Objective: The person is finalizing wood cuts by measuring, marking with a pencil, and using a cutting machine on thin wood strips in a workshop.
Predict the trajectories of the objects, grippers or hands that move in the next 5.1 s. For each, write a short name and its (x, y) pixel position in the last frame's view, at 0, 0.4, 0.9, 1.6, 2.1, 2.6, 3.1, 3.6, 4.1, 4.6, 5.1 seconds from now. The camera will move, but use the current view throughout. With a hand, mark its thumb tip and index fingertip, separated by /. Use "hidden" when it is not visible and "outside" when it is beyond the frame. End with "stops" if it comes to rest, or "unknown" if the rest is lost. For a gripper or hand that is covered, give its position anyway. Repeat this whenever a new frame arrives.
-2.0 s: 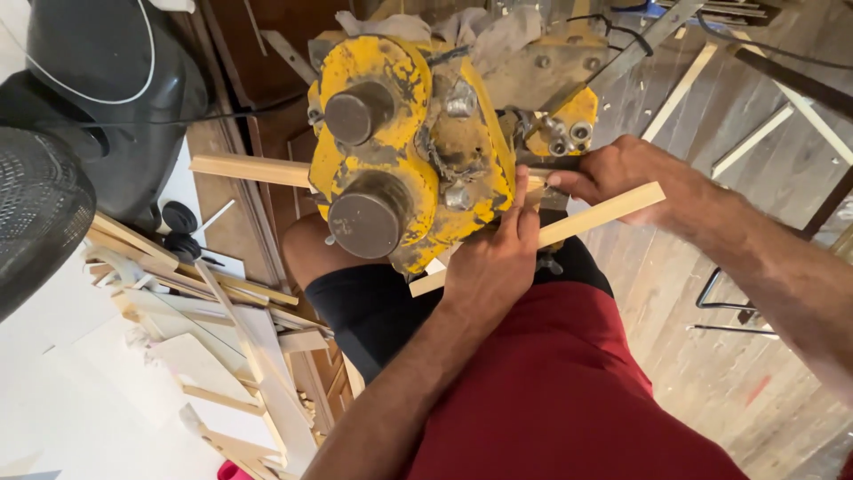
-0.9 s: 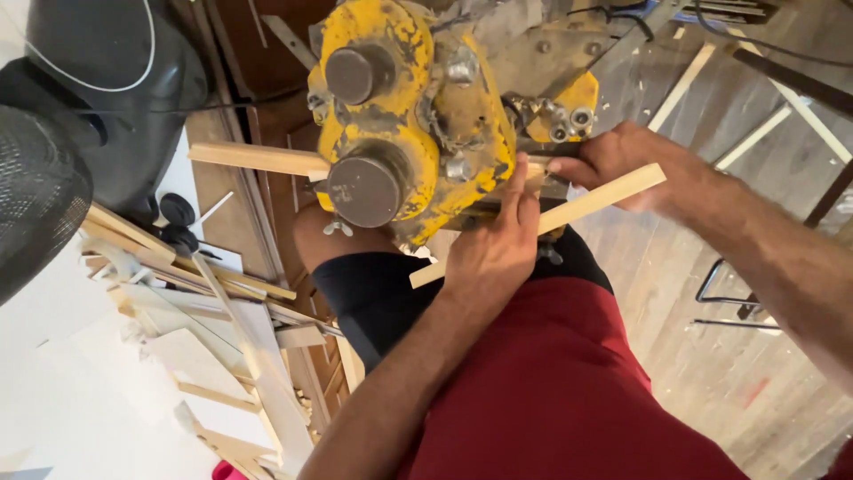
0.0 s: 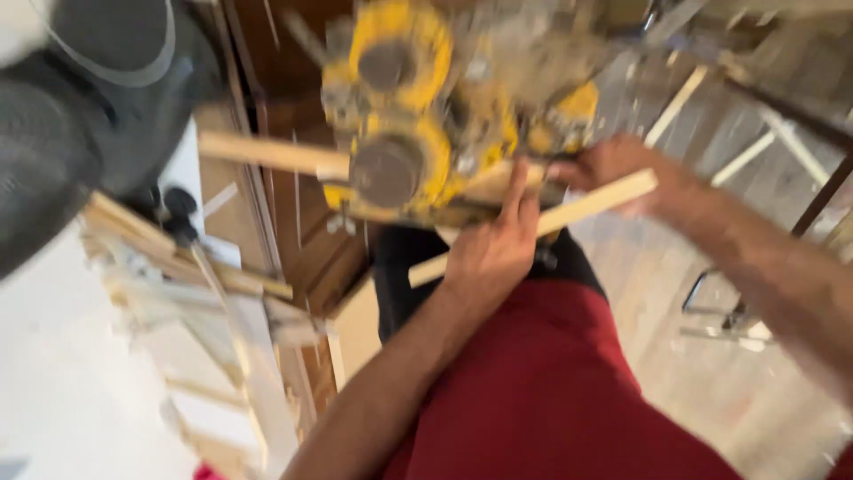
longer pale wood strip: (537, 225) (566, 337) (405, 327) (365, 466) (378, 410) (411, 406) (431, 408) (437, 414) (438, 442) (446, 437) (449, 432)
shorter pale wood strip: (546, 173) (671, 218) (584, 334) (496, 436) (584, 430) (532, 414) (526, 424) (508, 430) (527, 422) (458, 429) (455, 427)
left hand: (522, 212)/(523, 203) (548, 312)/(556, 304) (457, 364)/(456, 330) outside/(408, 473) (372, 419)/(398, 401) (405, 420)/(420, 395) (434, 421)/(433, 400) (436, 420)/(453, 412) (388, 415)/(382, 407) (408, 409)/(394, 391) (410, 401)/(392, 385)
right hand: (551, 166)/(578, 191) (620, 222)/(661, 226) (556, 344)/(584, 322) (484, 453)/(510, 429) (587, 438)/(567, 415) (532, 424)/(518, 398) (530, 430)/(516, 417) (488, 442)/(501, 437) (516, 437)/(527, 410) (451, 433)/(446, 414) (437, 421)/(435, 400)

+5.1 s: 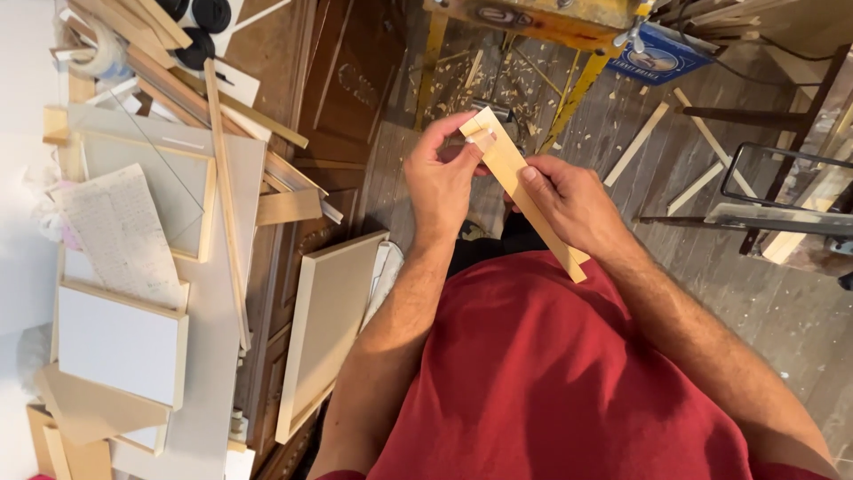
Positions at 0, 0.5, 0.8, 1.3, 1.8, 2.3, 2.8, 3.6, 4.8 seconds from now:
longer pale wood strip: (524, 200) (521, 190) (571, 134) (536, 28) outside outside outside outside outside
shorter pale wood strip: (536, 187) (531, 177) (567, 126) (538, 23) outside outside outside outside outside
left hand: (493, 135)/(474, 114) (487, 134)/(472, 115) (475, 128)/(492, 87) (437, 17)/(454, 19) outside outside outside outside outside
right hand: (519, 169)/(508, 169) (507, 205)/(520, 169) (533, 135)/(521, 112) (528, 33)/(530, 25) outside outside outside outside outside

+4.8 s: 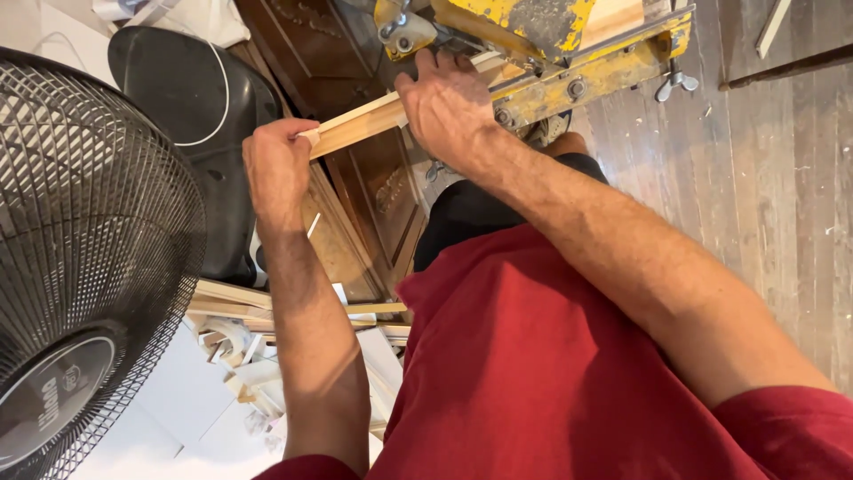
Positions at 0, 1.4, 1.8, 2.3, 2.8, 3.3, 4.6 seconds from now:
longer pale wood strip: (397, 101) (385, 143) (515, 255) (833, 195) outside outside outside
shorter pale wood strip: (397, 96) (385, 139) (517, 251) outside outside outside outside
left hand: (306, 137)/(316, 124) (330, 183)/(349, 160) (454, 267)/(477, 252) (847, 139)/(813, 104) outside outside outside
right hand: (417, 93)/(412, 86) (420, 193)/(415, 172) (540, 243)/(537, 234) outside/(795, 255) outside/(843, 209) outside outside

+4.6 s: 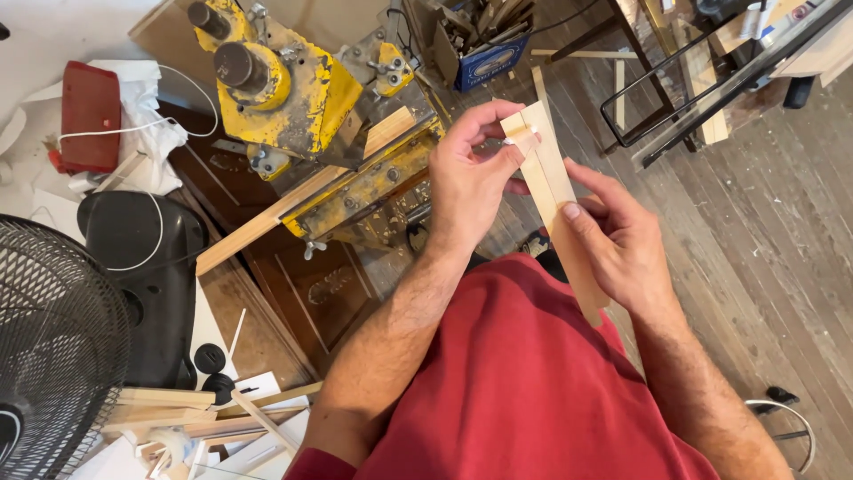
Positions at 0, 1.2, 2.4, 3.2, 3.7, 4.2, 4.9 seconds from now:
longer pale wood strip: (552, 221) (534, 200) (502, 201) (454, 183) (498, 192) (505, 202) (510, 206)
shorter pale wood strip: (568, 207) (552, 187) (514, 187) (462, 163) (509, 167) (526, 180) (529, 186)
left hand: (530, 141)/(514, 109) (518, 136)/(503, 104) (505, 119)/(491, 148) (422, 68)/(410, 107) (482, 63)/(527, 60) (512, 83)/(548, 50) (525, 98)/(563, 76)
right hand: (575, 210)/(571, 165) (533, 222)/(564, 170) (539, 284)/(542, 275) (623, 274)/(645, 223) (536, 275)/(529, 267) (556, 276)/(543, 274) (550, 285)/(538, 281)

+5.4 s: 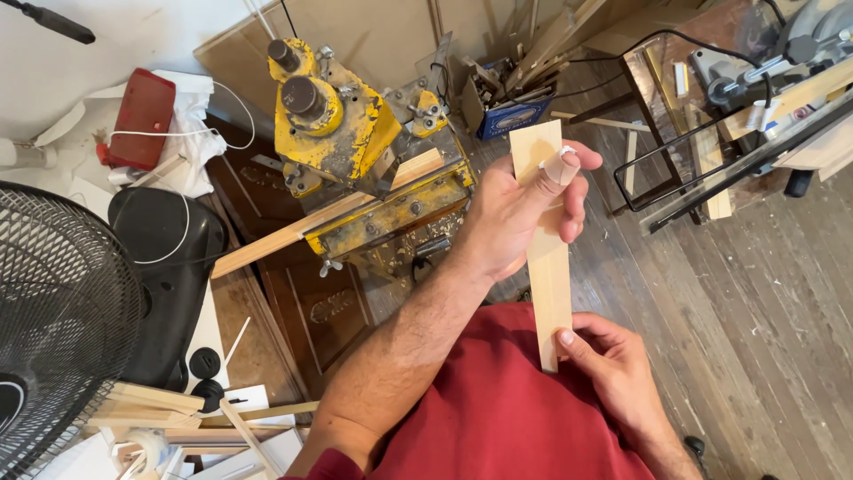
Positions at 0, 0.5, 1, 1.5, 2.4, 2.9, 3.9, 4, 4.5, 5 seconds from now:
longer pale wood strip: (537, 252) (536, 257) (537, 260) (536, 261) (489, 196) (462, 219) (445, 285) (446, 288) (446, 294) (448, 309)
shorter pale wood strip: (558, 240) (559, 245) (560, 249) (557, 249) (506, 183) (474, 192) (452, 266) (454, 268) (455, 276) (456, 289)
blue pencil: hidden hidden hidden hidden hidden (775, 418) (603, 377) (600, 394) (567, 403) (561, 389)
left hand: (572, 157)/(596, 168) (575, 168)/(597, 175) (579, 174)/(584, 191) (575, 176)/(574, 200) (480, 73)/(489, 84) (408, 58)/(409, 96) (407, 172)/(415, 186) (406, 173)/(413, 190) (407, 179)/(410, 201) (407, 191)/(410, 218)
right hand: (562, 333)/(549, 329) (553, 339)/(550, 336) (551, 345)/(550, 339) (549, 346)/(548, 343) (637, 340)/(646, 311) (731, 374)/(719, 356) (596, 375)/(575, 376) (585, 392)/(572, 390) (551, 407)/(546, 400) (543, 391)/(542, 382)

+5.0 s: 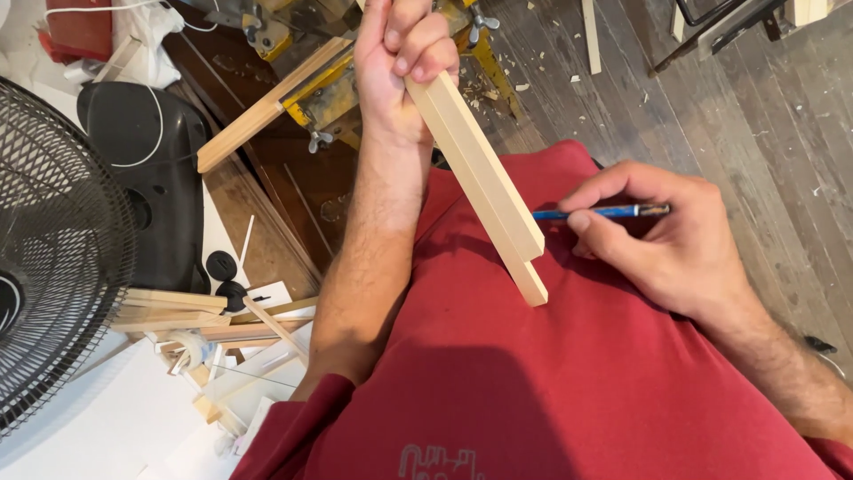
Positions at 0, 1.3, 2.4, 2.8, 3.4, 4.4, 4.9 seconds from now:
longer pale wood strip: (453, 152) (505, 155) (273, 94) (268, 91) (269, 85) stops
shorter pale wood strip: (460, 125) (522, 91) outside hidden hidden hidden hidden
left hand: outside/(389, 28) (488, 138)/(487, 146) (270, 89)/(291, 63) (273, 91)/(292, 58) (266, 80)/(289, 55) stops
right hand: (574, 219)/(572, 210) (586, 149)/(573, 163) outside outside outside outside outside

